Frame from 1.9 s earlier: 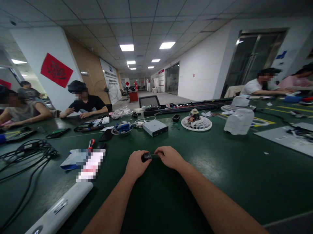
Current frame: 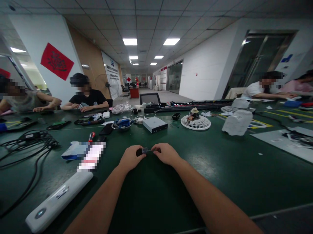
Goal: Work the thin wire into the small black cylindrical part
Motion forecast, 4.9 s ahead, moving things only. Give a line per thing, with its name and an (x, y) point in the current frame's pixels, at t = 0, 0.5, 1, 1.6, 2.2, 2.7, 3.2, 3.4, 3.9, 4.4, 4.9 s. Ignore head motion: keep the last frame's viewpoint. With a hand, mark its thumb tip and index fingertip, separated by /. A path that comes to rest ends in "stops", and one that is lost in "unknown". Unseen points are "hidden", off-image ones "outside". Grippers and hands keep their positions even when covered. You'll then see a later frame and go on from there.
right hand: (155, 152)/(151, 151) (155, 152)/(151, 152) (154, 153)/(151, 152) (154, 151)/(150, 150) (154, 152)/(153, 153) (151, 153)/(150, 150) (151, 148)/(152, 146) (151, 147)/(150, 145) (150, 148)/(149, 146) (149, 150)/(149, 152) (149, 153)/(150, 153)

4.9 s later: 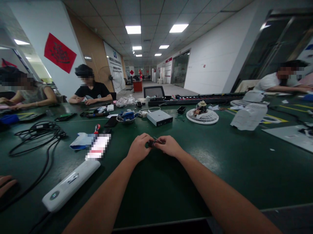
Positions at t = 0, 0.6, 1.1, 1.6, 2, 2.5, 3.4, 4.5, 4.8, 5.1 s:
left hand: (151, 146)/(154, 143) (152, 146)/(155, 141) (148, 145)/(150, 140) (149, 144)/(152, 140) (146, 141)/(147, 135) (153, 146)/(154, 138) (150, 147)/(154, 143) (150, 145)/(149, 140) (150, 146)/(151, 142) (149, 146)/(151, 142)

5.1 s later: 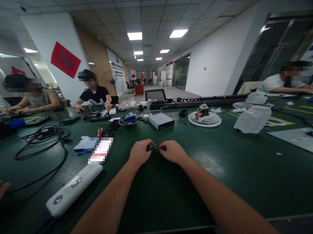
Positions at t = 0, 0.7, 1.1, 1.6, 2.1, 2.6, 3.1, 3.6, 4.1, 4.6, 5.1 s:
thin wire-like metal tool with dark handle: (160, 148) (161, 148) (159, 146) (159, 143) (161, 142) (161, 144) (160, 145) (160, 146) (160, 142) (159, 145) (159, 147)
right hand: (160, 149)/(157, 150) (162, 149)/(160, 150) (159, 147)/(159, 148) (158, 145)/(158, 145) (157, 144)/(160, 145) (157, 146)/(158, 147) (157, 146)/(155, 148) (156, 150)/(155, 149) (155, 145)/(155, 142) (160, 147)/(157, 147) (160, 148)/(158, 148)

